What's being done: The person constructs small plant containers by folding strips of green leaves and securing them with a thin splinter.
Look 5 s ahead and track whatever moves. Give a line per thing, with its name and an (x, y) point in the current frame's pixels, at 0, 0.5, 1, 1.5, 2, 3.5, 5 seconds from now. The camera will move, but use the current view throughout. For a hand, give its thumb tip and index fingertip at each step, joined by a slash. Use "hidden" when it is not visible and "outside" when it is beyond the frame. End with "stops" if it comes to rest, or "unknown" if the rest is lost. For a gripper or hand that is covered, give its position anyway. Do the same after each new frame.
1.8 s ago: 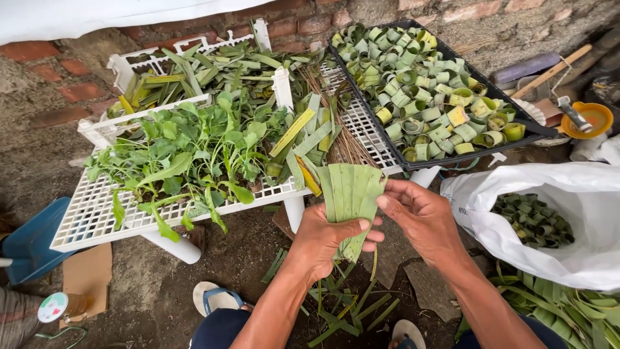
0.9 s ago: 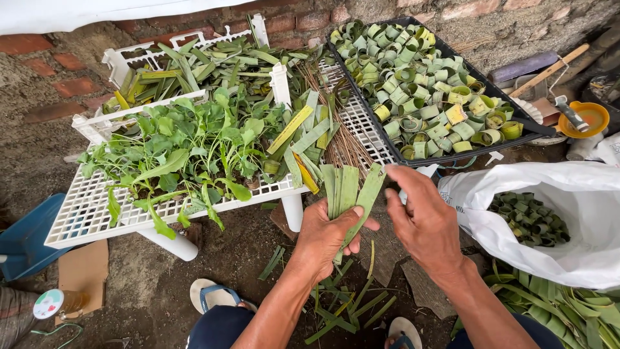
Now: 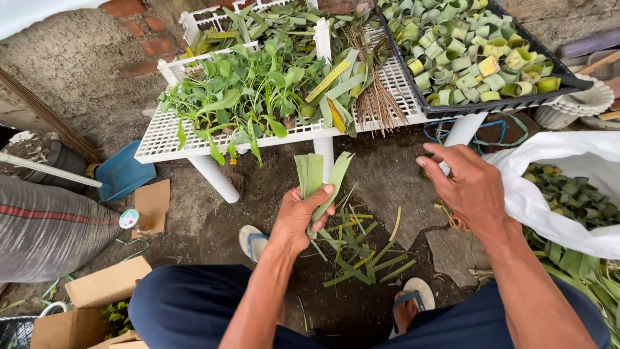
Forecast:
bunch of green leaf strips: (309, 179) (324, 204) (310, 218) (291, 215) (306, 217) (291, 215) (298, 222)
green leaf strip: (334, 184) (354, 204) (335, 215) (332, 219) (334, 224) (323, 223) (323, 212)
left hand: (332, 186)/(331, 190) (351, 214)/(352, 218) (337, 231)/(335, 235) (314, 220)/(321, 217) (326, 221)/(329, 209) (325, 223)/(324, 221) (323, 220)/(321, 211)
right hand: (423, 161)/(425, 147) (381, 202)/(381, 181) (343, 199)/(331, 194) (338, 217)/(328, 206) (336, 223)/(339, 207) (339, 222)/(332, 206) (338, 229)/(327, 218)

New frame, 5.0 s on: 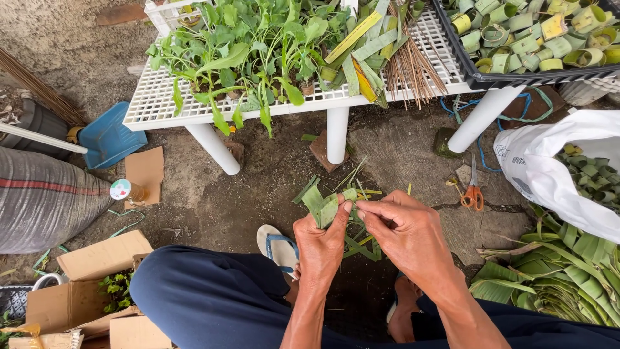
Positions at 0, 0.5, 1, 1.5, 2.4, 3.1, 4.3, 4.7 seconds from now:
bunch of green leaf strips: (321, 207) (330, 207) (322, 209) (326, 209) (310, 201) (313, 201) (364, 193) (374, 201)
green leaf strip: (350, 196) (359, 196) (364, 213) (367, 214) (352, 201) (353, 194) hidden hidden
green leaf strip: hidden hidden hidden hidden hidden hidden (393, 188) (406, 202)
left hand: (349, 205)/(347, 195) (356, 207)/(360, 202) (361, 222)/(364, 218) (361, 223)/(368, 219) (352, 207)/(349, 201) (351, 204)/(349, 204) (393, 205)/(390, 202) (404, 215)/(400, 205)
right hand: (368, 217)/(356, 204) (370, 211)/(365, 203) (383, 218)/(372, 217) (377, 216)/(372, 218) (369, 209)/(359, 205) (362, 206)/(358, 200) (412, 187)/(411, 168) (423, 186)/(420, 174)

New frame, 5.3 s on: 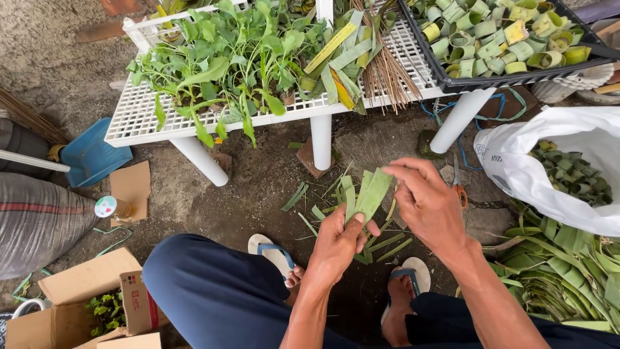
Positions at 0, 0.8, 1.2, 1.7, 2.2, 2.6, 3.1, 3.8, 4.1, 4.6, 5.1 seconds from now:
bunch of green leaf strips: (354, 199) (329, 199) (328, 200) (319, 199) (328, 205) (324, 202) (330, 199) (321, 204) (312, 203) (315, 205) (324, 211)
green leaf strip: (373, 197) (365, 191) (365, 197) (360, 202) (355, 214) (357, 208) (354, 208) (350, 202) stops
left hand: (363, 214)/(370, 213) (354, 213)/(357, 211) (357, 209)/(358, 215) (344, 206)/(348, 200) (348, 213)/(352, 195) (348, 206)/(356, 205) (356, 214)/(352, 208) (349, 211)/(343, 223) (341, 206)/(342, 204) (339, 207)/(339, 198) (343, 209)/(341, 197)
right hand: (399, 185)/(385, 173) (386, 182)/(379, 168) (385, 188)/(372, 179) (370, 202)/(364, 190) (360, 213)/(355, 204) (367, 205)/(359, 200) (368, 206)/(357, 205) (359, 209)/(361, 210) (362, 208)/(352, 198) (361, 213)/(351, 204) (362, 216)/(353, 201)

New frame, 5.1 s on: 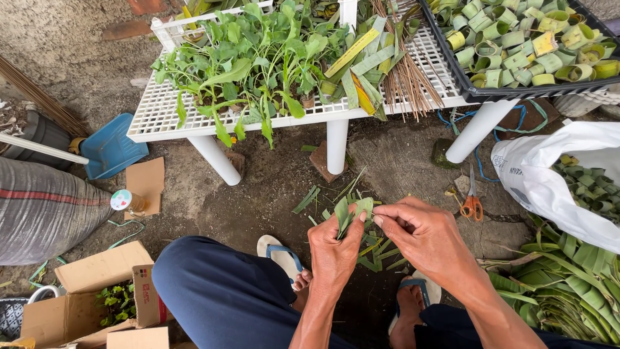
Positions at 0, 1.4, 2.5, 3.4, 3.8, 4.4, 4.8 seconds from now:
bunch of green leaf strips: (342, 216) (327, 212) (333, 212) (311, 205) (317, 206) (301, 197) (314, 201)
green leaf strip: (364, 208) (362, 219) (365, 222) (347, 214) (351, 203) (492, 70) hidden
left hand: (362, 216)/(360, 204) (358, 222)/(363, 218) (361, 224)/(367, 223) (346, 213)/(350, 212) (351, 210)/(351, 207) (326, 197)/(334, 192) (322, 208)/(332, 192)
right hand: (382, 223)/(372, 208) (379, 223)/(372, 222) (379, 226)/(371, 221) (375, 218)/(363, 212) (363, 214)/(359, 216) (503, 78)/(497, 78) (547, 52)/(541, 49)

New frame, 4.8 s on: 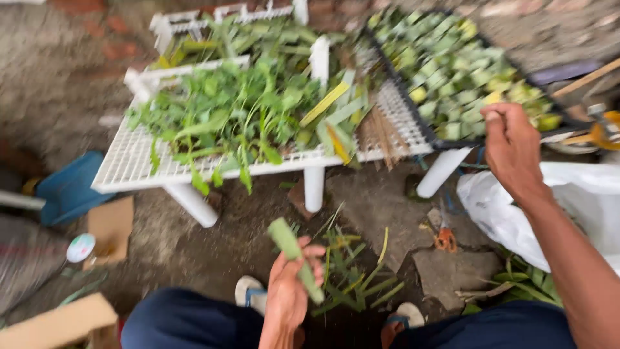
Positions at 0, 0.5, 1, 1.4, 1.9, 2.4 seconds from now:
bunch of green leaf strips: (292, 252) (319, 264) (359, 273) (301, 268) (316, 266) (293, 264)
green leaf strip: hidden (340, 255) (378, 272) (331, 269) (343, 263) (324, 269)
left hand: (300, 259)/(309, 241) (352, 273)/(353, 271) (378, 286)/(381, 286) (330, 276)/(331, 274) (336, 284)/(340, 278) (312, 271)/(307, 245)
right hand: (491, 115)/(486, 110) (397, 255)/(396, 240) (392, 250)/(373, 250) (349, 240)/(331, 232) (353, 250)/(341, 240) (333, 273)/(329, 256)

